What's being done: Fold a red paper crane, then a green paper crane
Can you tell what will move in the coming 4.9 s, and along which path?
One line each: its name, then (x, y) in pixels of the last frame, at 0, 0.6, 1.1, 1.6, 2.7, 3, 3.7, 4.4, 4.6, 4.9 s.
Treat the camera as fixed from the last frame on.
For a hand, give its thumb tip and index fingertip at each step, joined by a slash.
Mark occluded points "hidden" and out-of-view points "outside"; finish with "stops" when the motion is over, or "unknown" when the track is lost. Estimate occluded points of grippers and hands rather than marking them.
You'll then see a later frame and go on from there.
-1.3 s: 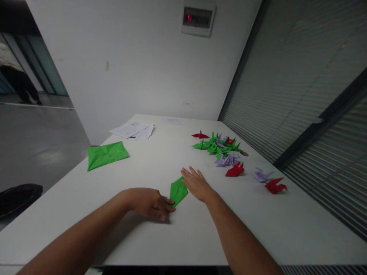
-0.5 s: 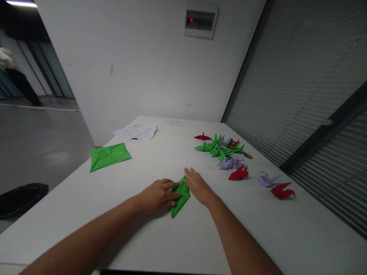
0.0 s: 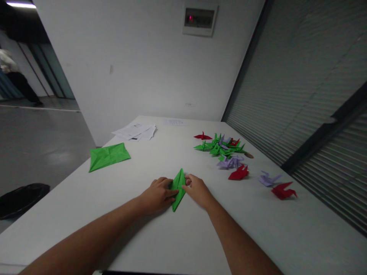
partly folded green paper crane: (178, 189) (179, 191) (174, 187) (173, 186) (170, 182) (170, 182) (171, 184) (174, 190) (174, 189) (173, 186)
left hand: (173, 200)/(179, 193) (172, 195)/(179, 191) (173, 182)/(169, 182) (170, 181)/(164, 175) (168, 179)/(163, 176) (169, 178)/(163, 175) (169, 180)/(164, 175) (170, 183)/(173, 183) (172, 184)/(172, 183) (170, 182)/(168, 181)
right hand: (184, 187)/(183, 181) (183, 185)/(183, 183) (178, 181)/(183, 176) (175, 181)/(181, 181) (177, 178)/(178, 181) (177, 179)/(178, 179) (175, 181)/(178, 180) (171, 184)/(179, 183) (172, 183)/(179, 183) (174, 182)/(182, 179)

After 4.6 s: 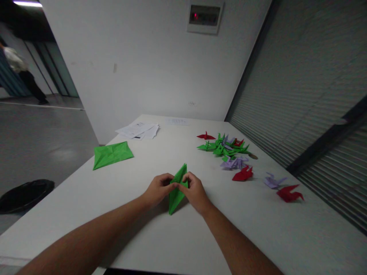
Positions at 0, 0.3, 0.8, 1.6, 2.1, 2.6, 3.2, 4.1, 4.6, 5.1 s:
left hand: (177, 184)/(177, 183) (175, 183)/(173, 181) (174, 183)/(171, 181) (176, 183)/(171, 178) (178, 184)/(171, 179) (180, 185)/(172, 177) (181, 193)/(176, 181) (182, 205)/(184, 202) (179, 211)/(186, 200) (177, 218)/(186, 205)
right hand: (177, 183)/(184, 183) (179, 182)/(187, 180) (179, 182)/(186, 175) (179, 182)/(186, 174) (178, 182)/(184, 177) (177, 182)/(182, 184) (179, 181)/(184, 186) (185, 186)/(187, 178) (181, 191)/(174, 181) (181, 187)/(179, 174)

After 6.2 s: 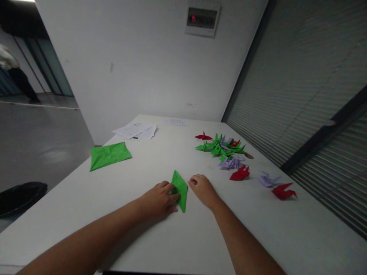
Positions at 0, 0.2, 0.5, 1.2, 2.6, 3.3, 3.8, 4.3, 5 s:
left hand: (177, 211)/(180, 198) (179, 211)/(182, 197) (178, 214)/(182, 199) (178, 215)/(183, 200) (174, 203)/(178, 188) (173, 201)/(176, 187) (169, 195)/(170, 194) (175, 204)/(184, 203) (175, 207)/(183, 206)
right hand: (189, 181)/(189, 184) (186, 187)/(188, 188) (186, 187)/(187, 188) (186, 189)/(183, 187) (185, 194)/(182, 196) (191, 192)/(182, 195) (187, 193)/(186, 196) (186, 193)/(179, 194) (187, 193)/(185, 195)

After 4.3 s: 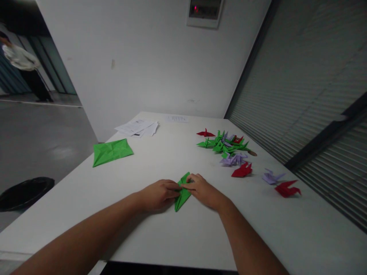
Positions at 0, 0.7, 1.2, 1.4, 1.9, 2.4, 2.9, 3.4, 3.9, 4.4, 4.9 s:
partly folded green paper crane: (183, 192) (183, 191) (185, 193) (184, 193) (185, 194) (185, 195) (186, 196) (187, 196) (188, 197) (188, 198) (184, 191)
left hand: (176, 199)/(185, 198) (176, 202)/(184, 201) (176, 207)/(184, 201) (177, 207)/(184, 203) (177, 209)/(188, 204) (176, 217)/(185, 211) (173, 222)/(182, 218) (173, 220)/(180, 217) (173, 212)/(179, 213) (177, 198)/(182, 195) (184, 194)/(180, 185)
right hand: (187, 189)/(180, 190) (188, 189)/(185, 191) (187, 187)/(186, 188) (187, 188)/(186, 189) (187, 187)/(188, 189) (185, 187)/(191, 185) (184, 186)/(184, 174) (187, 181)/(189, 182) (187, 187)/(190, 186) (193, 195)/(190, 193) (190, 190)/(187, 192)

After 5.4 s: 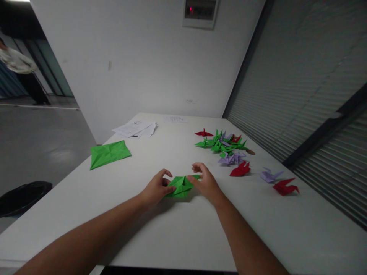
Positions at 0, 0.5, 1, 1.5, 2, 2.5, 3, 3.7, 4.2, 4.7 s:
partly folded green paper crane: (181, 186) (184, 184) (183, 186) (179, 188) (179, 195) (182, 196) (182, 197) (179, 197) stops
left hand: (179, 188)/(171, 178) (175, 186)/(170, 185) (176, 182)/(178, 189) (179, 189)/(172, 179) (174, 197)/(174, 187) (176, 199)/(179, 201) (174, 214)/(182, 209) (168, 216)/(166, 217) (169, 217)/(165, 219) (168, 218)/(168, 220)
right hand: (188, 176)/(192, 167) (179, 194)/(178, 170) (179, 188)/(181, 183) (177, 188)/(178, 179) (176, 195)/(178, 185) (186, 194)/(184, 175) (187, 194)/(177, 186) (187, 199)/(180, 194) (183, 194)/(182, 196) (182, 193)/(185, 194)

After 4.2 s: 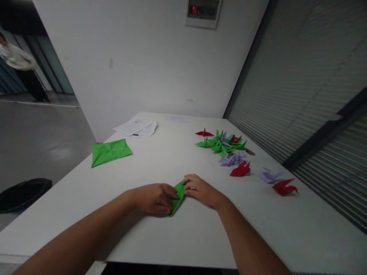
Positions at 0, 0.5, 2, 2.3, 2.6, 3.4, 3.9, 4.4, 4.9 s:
left hand: (171, 214)/(167, 217) (169, 215)/(169, 218) (168, 197)/(178, 198) (171, 203)/(178, 203) (171, 203)/(176, 205) (170, 205)/(181, 200) (171, 206)/(180, 205) (172, 207)/(182, 207) (171, 204)/(177, 206)
right hand: (184, 193)/(183, 194) (183, 192)/(186, 192) (179, 195)/(178, 197) (183, 191)/(184, 191) (187, 206)/(183, 199) (183, 195)/(186, 193) (186, 192)/(192, 187) (190, 187)/(193, 184) (184, 198)/(185, 197)

